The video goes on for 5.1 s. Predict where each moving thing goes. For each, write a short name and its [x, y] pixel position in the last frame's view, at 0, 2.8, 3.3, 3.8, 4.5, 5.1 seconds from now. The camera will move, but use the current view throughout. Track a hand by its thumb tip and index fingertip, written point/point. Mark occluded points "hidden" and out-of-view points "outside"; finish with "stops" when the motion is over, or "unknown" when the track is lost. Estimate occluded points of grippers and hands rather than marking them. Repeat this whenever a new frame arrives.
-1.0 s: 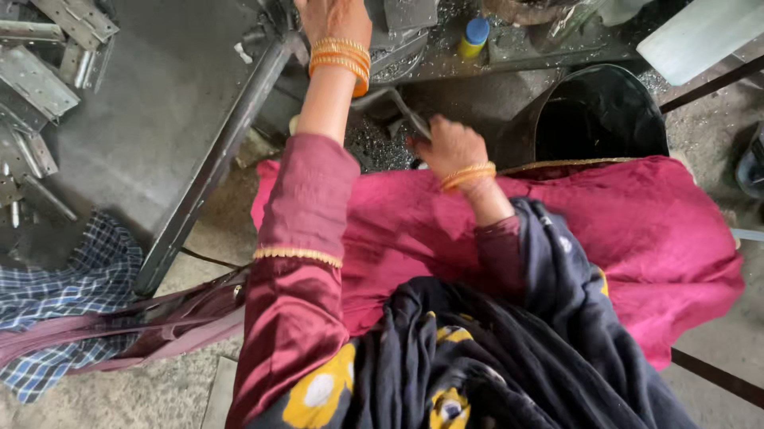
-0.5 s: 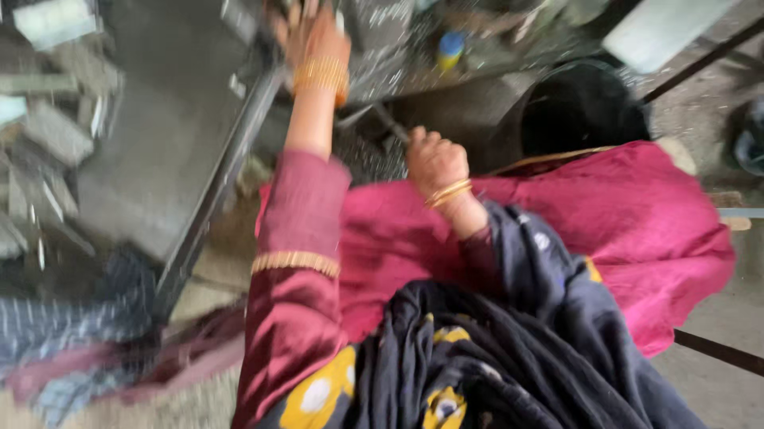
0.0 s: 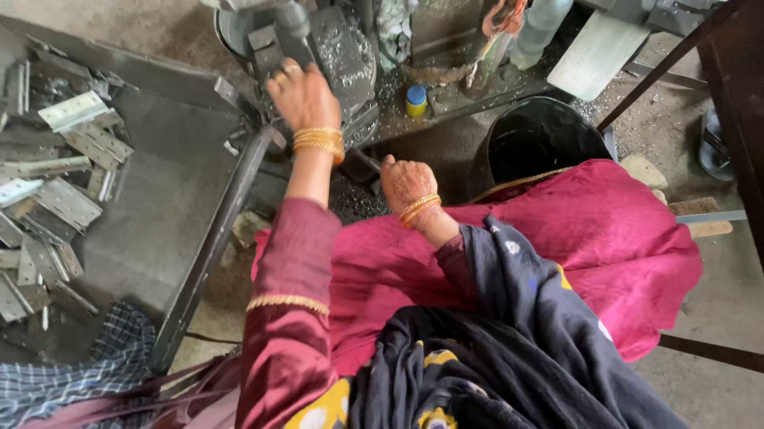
bent metal lever handle: [368, 162] [350, 154] [353, 144] [370, 152] [371, 157] [372, 160]
shiny steel hinge: hidden hidden hidden [146, 190] [167, 209] [167, 209]
right hand: [389, 169]/[393, 170] [373, 155]/[384, 152] [374, 154]/[386, 150] [388, 169]/[402, 158] [388, 177]/[396, 158] [385, 179]/[397, 163]

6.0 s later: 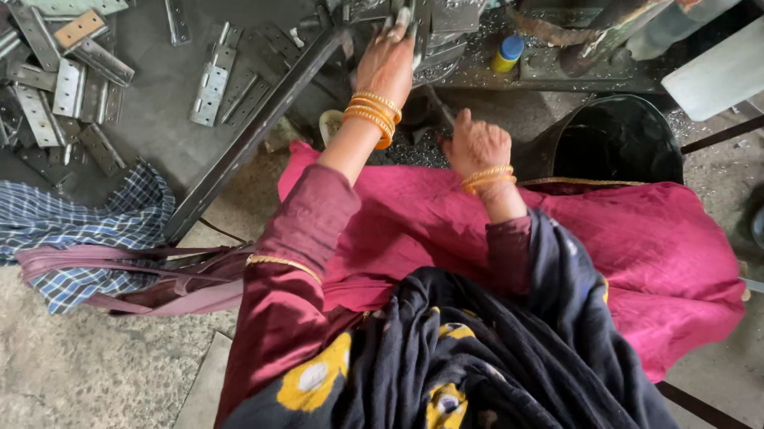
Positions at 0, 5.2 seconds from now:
left hand: [406, 47]/[410, 28] [382, 12]/[380, 18]
right hand: [445, 140]/[466, 115] [443, 154]/[462, 147]

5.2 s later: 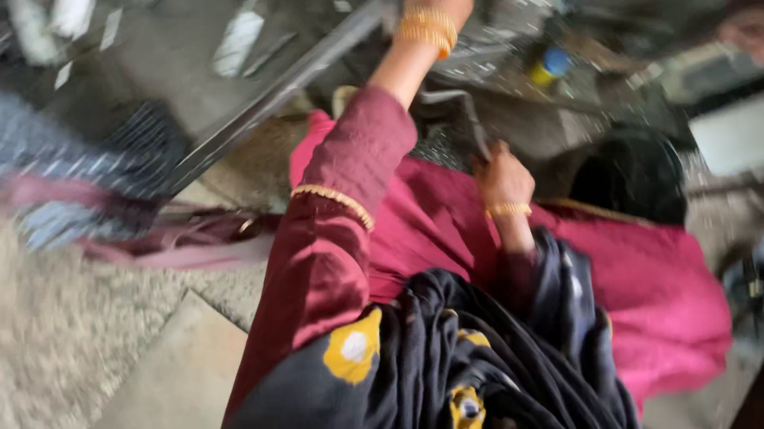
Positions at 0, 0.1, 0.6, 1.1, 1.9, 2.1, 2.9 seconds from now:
shiny steel hinge: [239, 43] [239, 43] [239, 43] [239, 43] outside outside outside
left hand: outside/[439, 4] [404, 2]/[401, 8] [228, 68]/[221, 66] [214, 82]/[192, 87] outside [471, 31]/[459, 20] [456, 26]/[453, 14]

